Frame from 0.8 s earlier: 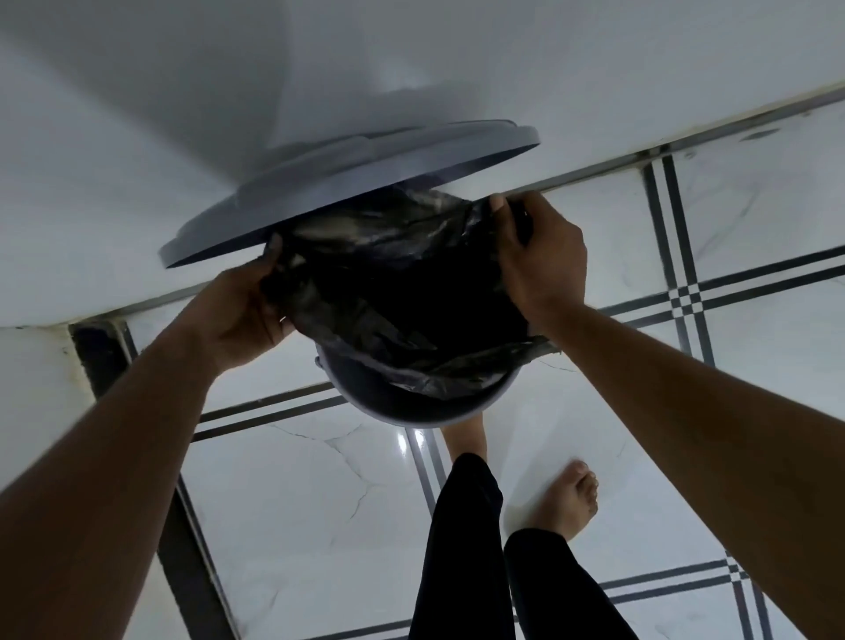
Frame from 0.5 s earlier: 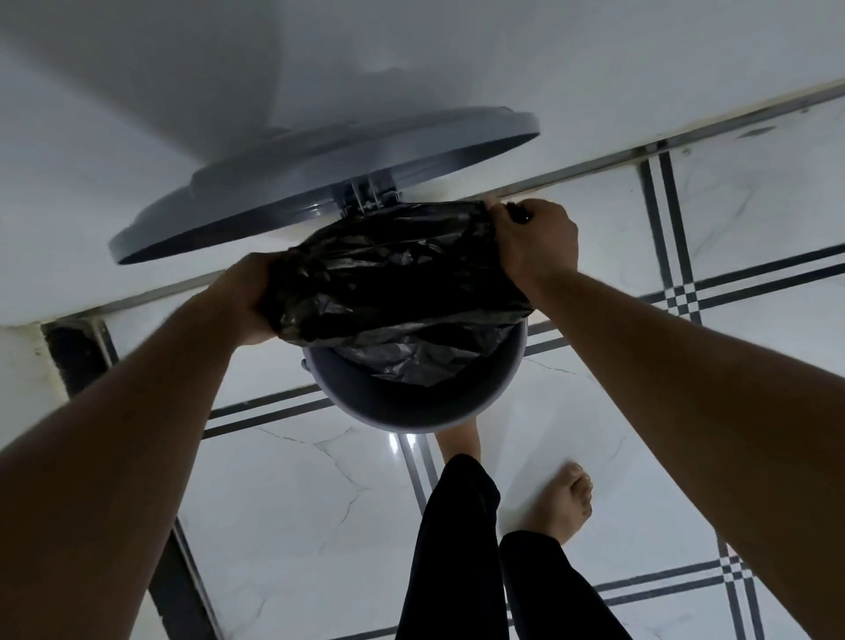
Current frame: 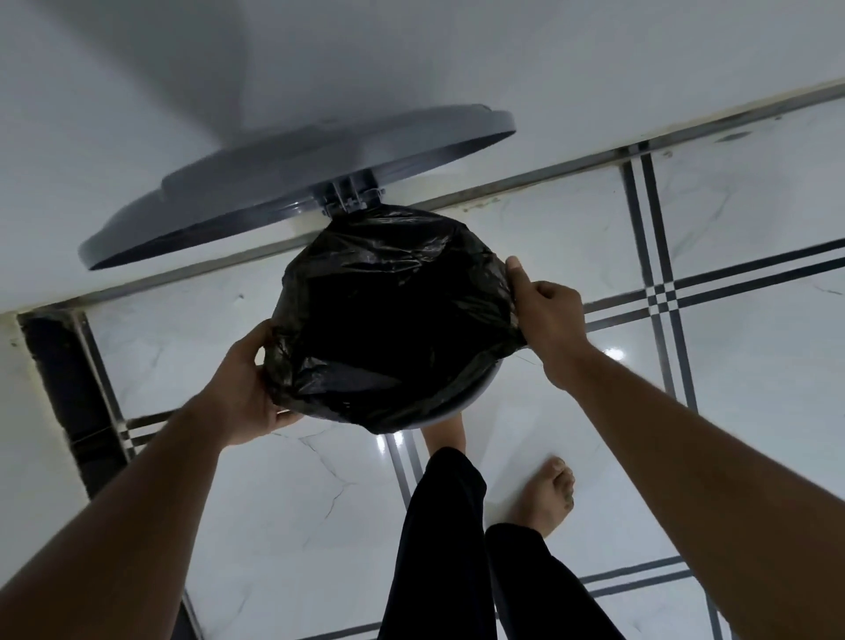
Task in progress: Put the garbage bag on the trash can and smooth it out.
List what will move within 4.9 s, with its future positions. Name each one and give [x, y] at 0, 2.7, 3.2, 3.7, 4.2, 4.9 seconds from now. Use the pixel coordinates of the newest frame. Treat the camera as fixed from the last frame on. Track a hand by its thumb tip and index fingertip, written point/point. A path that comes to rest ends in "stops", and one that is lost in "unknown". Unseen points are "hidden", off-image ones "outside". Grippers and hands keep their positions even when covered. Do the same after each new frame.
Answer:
black garbage bag: [389, 317] hidden [389, 291] [392, 319] [392, 315] [397, 312]

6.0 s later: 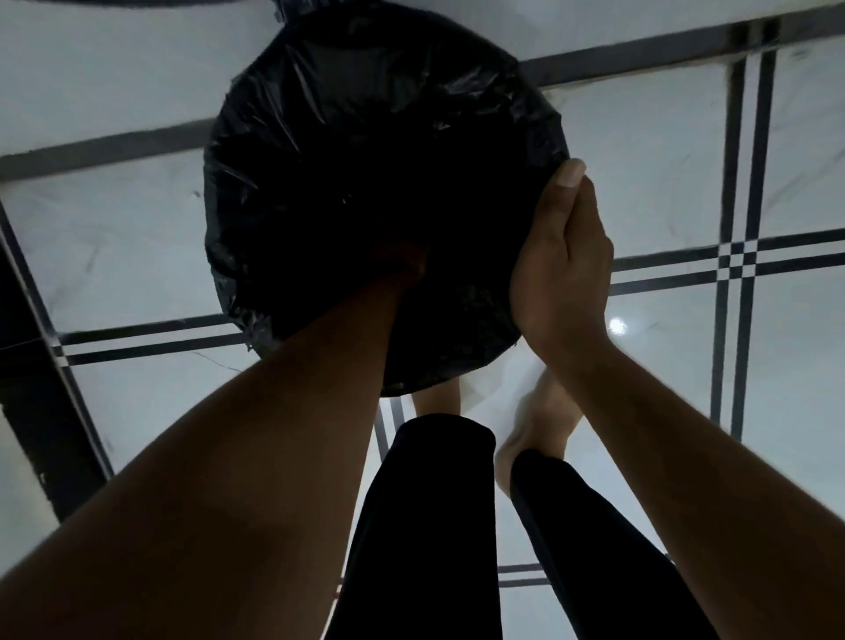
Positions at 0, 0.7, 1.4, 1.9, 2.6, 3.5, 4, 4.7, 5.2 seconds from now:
black garbage bag: [383, 191] [382, 208] [380, 204] [386, 201] [376, 207] [375, 185] [381, 202] [394, 209] [376, 200]
left hand: [418, 241]/[399, 233] [241, 114]/[179, 81] [142, 236]/[185, 294] [197, 293]/[278, 289] [159, 258]/[205, 286] [438, 227]/[398, 197] [417, 243]/[403, 238] [207, 35]/[248, 96] [136, 197]/[182, 235]
right hand: [578, 174]/[528, 205] outside [664, 176]/[592, 244] [610, 231]/[538, 260] [603, 117]/[555, 181] [576, 93]/[543, 187] [558, 109]/[541, 196] outside/[475, 71] [623, 173]/[594, 228]

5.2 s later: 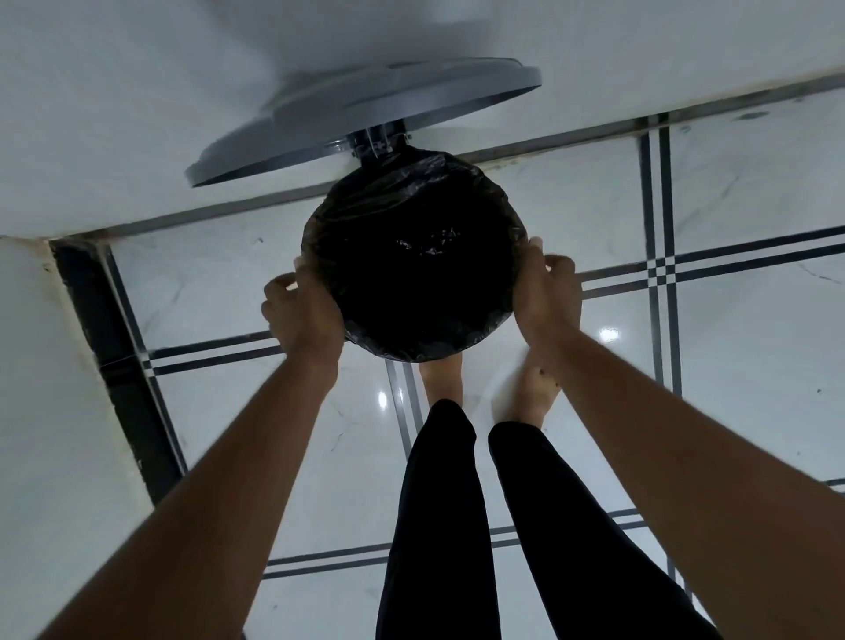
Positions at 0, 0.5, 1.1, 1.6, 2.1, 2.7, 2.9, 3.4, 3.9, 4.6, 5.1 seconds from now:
left hand: [296, 259]/[302, 276] [295, 255]/[317, 269] [333, 315]/[354, 325] [371, 226]/[340, 196] [330, 162]/[353, 205] [320, 166]/[330, 191] [316, 193]/[324, 213] [295, 222]/[310, 247] [325, 315]/[358, 322] [438, 298]/[422, 306] [438, 278]/[425, 255]
right hand: [539, 236]/[535, 261] [535, 252]/[511, 269] [533, 255]/[516, 282] [447, 186]/[461, 158] [440, 156]/[445, 165] [448, 137]/[453, 161] [473, 151]/[483, 171] [503, 195]/[514, 209] [522, 263]/[503, 273] [508, 220]/[530, 221] [528, 213]/[512, 249]

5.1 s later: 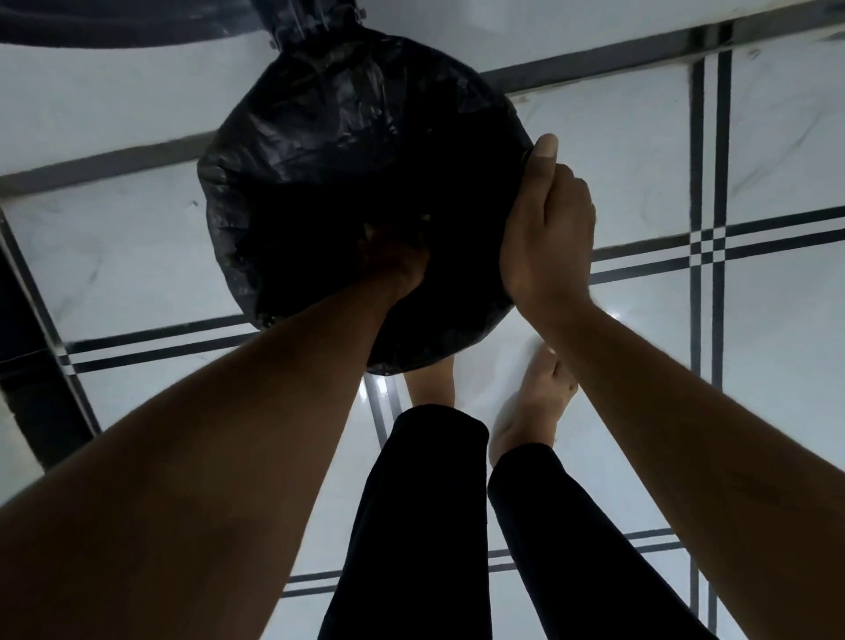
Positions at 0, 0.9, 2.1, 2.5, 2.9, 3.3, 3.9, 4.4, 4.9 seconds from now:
gray trash can lid: [139, 20] [139, 20] [139, 20] [139, 20] [139, 20] [139, 20] [139, 20] [139, 20] [365, 204]
left hand: [420, 249]/[405, 220] [319, 167]/[244, 122] [199, 157]/[249, 171] [228, 241]/[261, 263] [233, 301]/[283, 309] [245, 280]/[287, 294] unknown
right hand: [549, 144]/[522, 202] outside/[433, 63] [475, 50]/[504, 98] [540, 111]/[550, 156] [528, 196]/[510, 229] [551, 183]/[518, 239] unknown

